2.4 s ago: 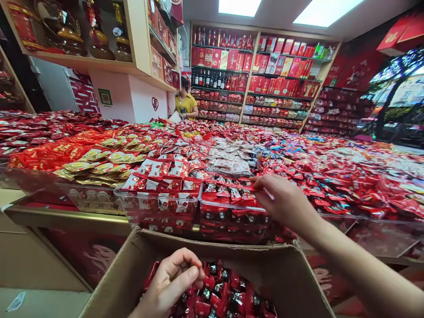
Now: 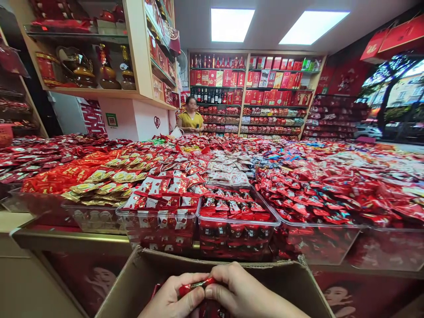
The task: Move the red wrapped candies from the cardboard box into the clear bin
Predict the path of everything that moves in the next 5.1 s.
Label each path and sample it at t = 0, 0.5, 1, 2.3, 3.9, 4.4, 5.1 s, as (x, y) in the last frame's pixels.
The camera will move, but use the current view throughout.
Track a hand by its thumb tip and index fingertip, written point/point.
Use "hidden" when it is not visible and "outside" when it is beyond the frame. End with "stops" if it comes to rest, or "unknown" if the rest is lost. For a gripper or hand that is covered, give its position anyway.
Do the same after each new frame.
red wrapped candy: (197, 285) (201, 287) (192, 284) (196, 272) (231, 192) hidden hidden
left hand: (205, 288)/(215, 282) (197, 271)/(210, 286) (196, 283)/(198, 267) (196, 272)/(197, 271) unknown
right hand: (207, 292)/(218, 301) (206, 289)/(217, 301) (201, 300)/(204, 286) (203, 282)/(205, 281) (231, 195)/(235, 194) (230, 174)/(235, 147) outside/(193, 274)

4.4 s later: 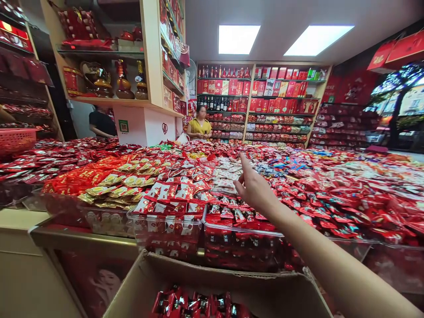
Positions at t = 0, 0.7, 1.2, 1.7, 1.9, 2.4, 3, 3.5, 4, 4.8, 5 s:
red wrapped candy: hidden hidden (205, 286) (200, 287) (202, 288) (231, 233) (201, 272) (197, 275) (199, 270) (201, 267) (243, 200)
red wrapped candy: hidden hidden hidden hidden hidden (181, 291) hidden hidden (181, 300) (182, 292) (182, 294)
right hand: (236, 182)/(242, 156) outside/(197, 280) (203, 310)/(203, 292) (204, 315)/(205, 300) (202, 314)/(203, 301) (231, 254)/(235, 211) (202, 295)/(201, 256) (209, 270)/(207, 261) (202, 284)/(207, 274) (217, 275)/(208, 270) (246, 206)/(244, 207)

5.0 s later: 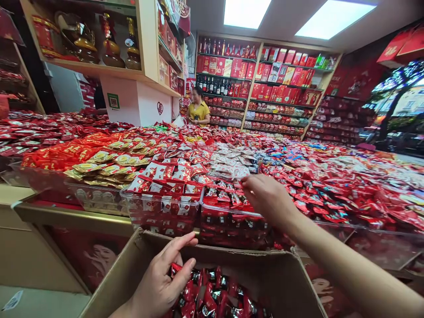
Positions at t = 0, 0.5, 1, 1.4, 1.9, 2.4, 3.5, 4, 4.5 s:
red wrapped candy: (176, 269) (177, 276) (185, 250) (193, 256) (199, 251) (202, 255) (231, 183) hidden hidden
left hand: (190, 261)/(193, 234) (194, 268)/(204, 255) (191, 249)/(192, 234) (191, 245)/(190, 240) (198, 252)/(198, 237) (202, 257)/(209, 245) unknown
right hand: (243, 190)/(241, 191) (244, 186)/(246, 182) (210, 254)/(209, 252) (199, 263)/(202, 277) (215, 255)/(205, 243) (211, 246)/(212, 249) (230, 186)/(232, 184) (236, 182)/(227, 183) outside/(203, 316)

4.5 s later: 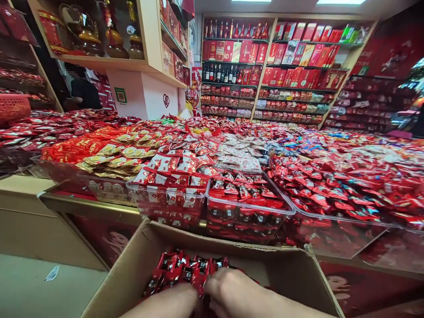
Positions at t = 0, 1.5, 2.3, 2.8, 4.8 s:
red wrapped candy: hidden (219, 265) (215, 257) (209, 274) (210, 280)
left hand: outside (211, 262)/(216, 303) (216, 277)/(208, 292) (204, 268)/(197, 291) (215, 288)/(216, 265)
right hand: (212, 312)/(210, 306) (217, 275)/(218, 249) (214, 264)/(217, 246) (224, 297)/(208, 267) (242, 285)/(227, 279)

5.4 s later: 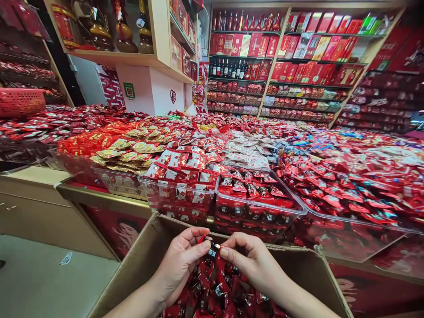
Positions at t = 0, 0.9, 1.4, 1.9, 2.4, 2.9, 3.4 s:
red wrapped candy: hidden (226, 262) (228, 255) (234, 267) (224, 247) (220, 252) (232, 165)
left hand: (211, 241)/(209, 232) (210, 247)/(213, 254) (217, 257)/(218, 259) unknown
right hand: (221, 250)/(223, 258) (219, 277)/(214, 255) (232, 258)/(230, 252) (227, 277)/(227, 276) (239, 262)/(228, 259) (232, 279)/(224, 280) (234, 161)/(233, 163)

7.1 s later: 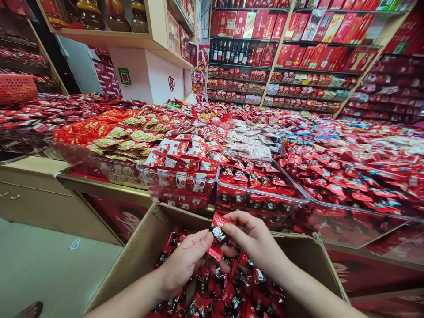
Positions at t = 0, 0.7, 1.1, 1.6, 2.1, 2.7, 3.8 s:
red wrapped candy: (218, 236) (247, 156) (239, 166) hidden hidden hidden hidden
red wrapped candy: hidden hidden hidden hidden hidden (217, 239) (273, 162)
left hand: (216, 234)/(230, 243) (210, 234)/(227, 254) (220, 252)/(232, 267) unknown
right hand: (226, 226)/(222, 224) (252, 156)/(251, 159) (243, 164)/(242, 168) (238, 179)/(230, 178) (224, 303)/(224, 309) (221, 241)/(222, 245) (276, 158)/(277, 163)

